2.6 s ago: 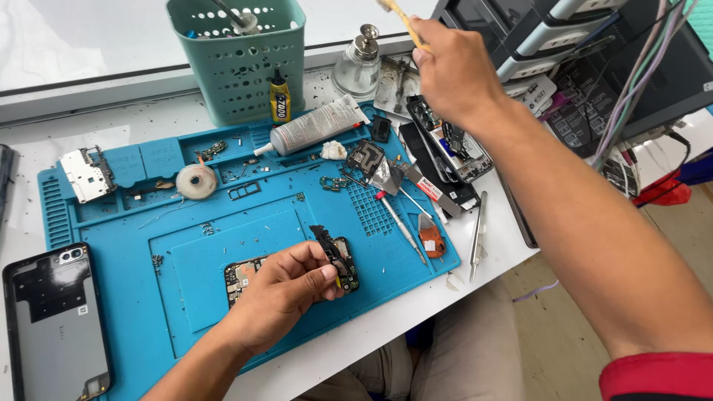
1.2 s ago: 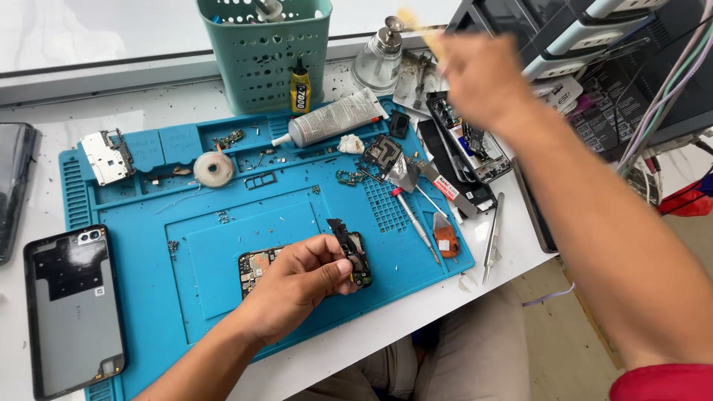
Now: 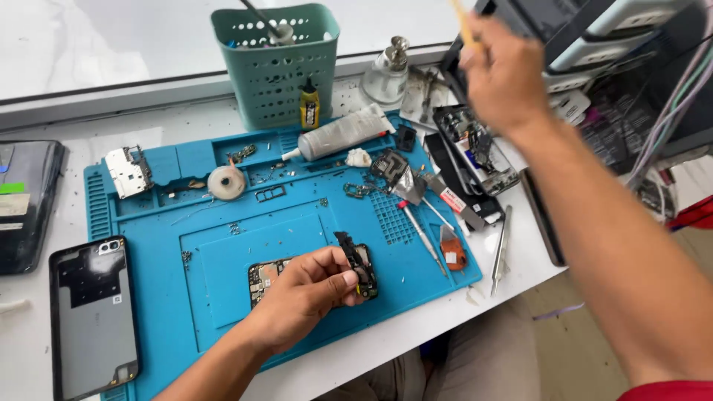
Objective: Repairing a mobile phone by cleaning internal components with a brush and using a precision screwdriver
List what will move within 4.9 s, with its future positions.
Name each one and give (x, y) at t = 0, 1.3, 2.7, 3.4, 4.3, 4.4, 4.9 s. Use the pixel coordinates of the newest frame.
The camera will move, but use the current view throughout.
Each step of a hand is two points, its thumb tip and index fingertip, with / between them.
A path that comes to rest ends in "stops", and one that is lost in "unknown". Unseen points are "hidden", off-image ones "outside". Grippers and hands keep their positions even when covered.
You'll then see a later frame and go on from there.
yellow toothbrush: (466, 31) (481, 45) (403, 286) (392, 283) (406, 281) (403, 284) (394, 290)
left hand: (351, 274)/(347, 275) (348, 272)/(346, 271) (340, 262)/(347, 272) stops
right hand: (464, 43)/(456, 33) (474, 66)/(480, 34) (415, 321)/(411, 287) (408, 321)/(397, 289) (422, 314)/(418, 282) (421, 319)/(416, 287) (414, 325)/(406, 291)

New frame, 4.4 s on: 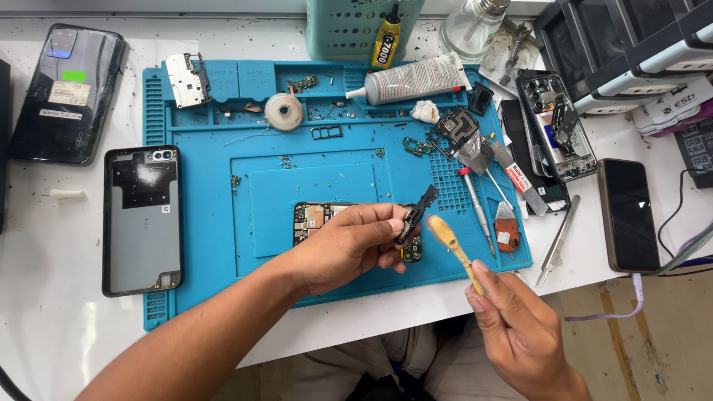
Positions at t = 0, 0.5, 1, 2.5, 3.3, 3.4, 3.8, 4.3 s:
yellow toothbrush: (463, 261) (452, 265) (440, 268) (446, 267) (447, 269) (436, 277) (449, 268) (449, 267)
right hand: (474, 300)/(480, 266) (465, 305)/(468, 269) (459, 307)/(460, 271) (465, 307)/(466, 270) (463, 310)/(466, 272) (461, 313)/(463, 276) (465, 308)/(469, 272) (466, 308)/(468, 271)

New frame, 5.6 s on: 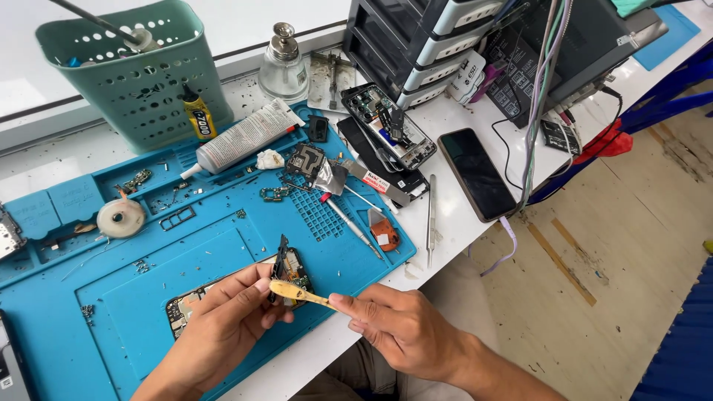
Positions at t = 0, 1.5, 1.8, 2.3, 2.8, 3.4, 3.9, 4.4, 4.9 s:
left hand: (267, 278)/(286, 280) (267, 277)/(288, 278) (271, 278)/(288, 279) (276, 284)/(290, 278) (279, 287)/(290, 285) (280, 290)/(281, 299) (274, 282)/(282, 291) stops

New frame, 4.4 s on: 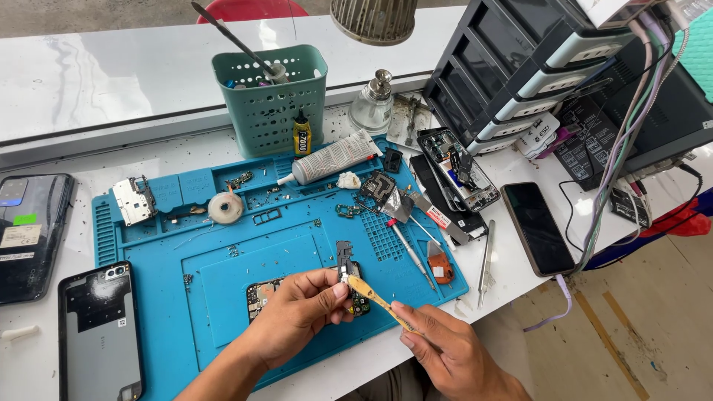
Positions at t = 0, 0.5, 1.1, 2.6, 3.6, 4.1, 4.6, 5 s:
left hand: (347, 287)/(356, 292) (346, 286)/(353, 295) (341, 284)/(349, 292) (340, 279)/(338, 298) (340, 282)/(340, 299) (342, 283)/(335, 299) (346, 288)/(348, 300) (350, 298)/(356, 298)

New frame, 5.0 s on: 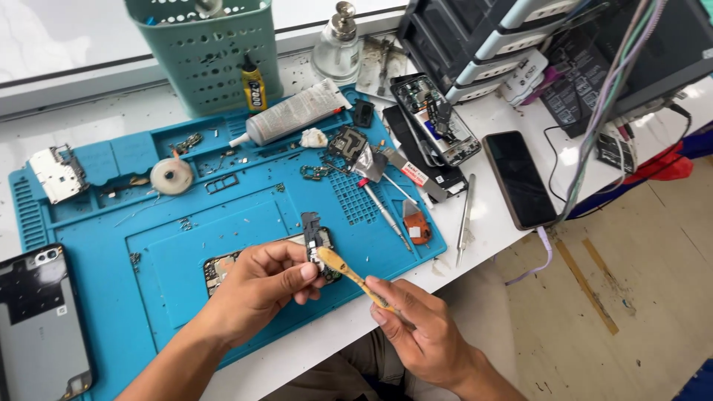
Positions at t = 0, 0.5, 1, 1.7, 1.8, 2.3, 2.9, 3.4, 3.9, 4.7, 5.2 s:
left hand: (314, 268)/(321, 268) (308, 264)/(318, 260) (300, 260)/(318, 255) (300, 263)/(318, 253) (300, 263)/(318, 253) (299, 264)/(318, 254) (303, 258)/(309, 265) (301, 250)/(301, 265) (300, 252)/(314, 256) stops
right hand: (378, 314)/(372, 276) (379, 314)/(369, 279) (380, 317)/(370, 283) (381, 318)/(368, 284) (380, 318)/(368, 284) (381, 318)/(369, 283) (377, 318)/(371, 280) (371, 307)/(366, 272) (366, 307)/(358, 273) stops

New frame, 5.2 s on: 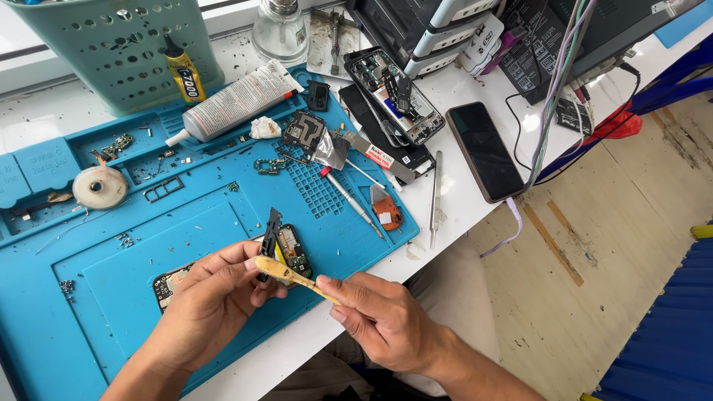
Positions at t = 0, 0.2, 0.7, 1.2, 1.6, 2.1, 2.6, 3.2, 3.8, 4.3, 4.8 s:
yellow toothbrush: (306, 283) (301, 290) (311, 281) (319, 268) (311, 270) (309, 277) (327, 255) (315, 271) (303, 277) (323, 259) (309, 272)
black plastic phone speaker module: (270, 236) (269, 237) (275, 237) (258, 236) (262, 234) (261, 235) (255, 236) (256, 239) (257, 235) (255, 241) (248, 243)
left hand: (256, 262)/(277, 255) (255, 261)/(277, 252) (261, 262)/(278, 261) (252, 254)/(256, 268) (254, 256)/(258, 265) (253, 255)/(259, 264) (250, 254)/(245, 270) (250, 255)/(247, 270) (252, 255)/(251, 266) (248, 257)/(246, 273) (241, 259)/(240, 274)
right hand: (338, 310)/(324, 277) (336, 315)/(320, 283) (340, 311)/(325, 276) (338, 308)/(331, 270) (333, 305)/(327, 267) (332, 313)/(322, 275) (345, 297)/(343, 259) (338, 308)/(328, 271) (330, 307)/(316, 276) (343, 299)/(337, 265) (333, 308)/(323, 275)

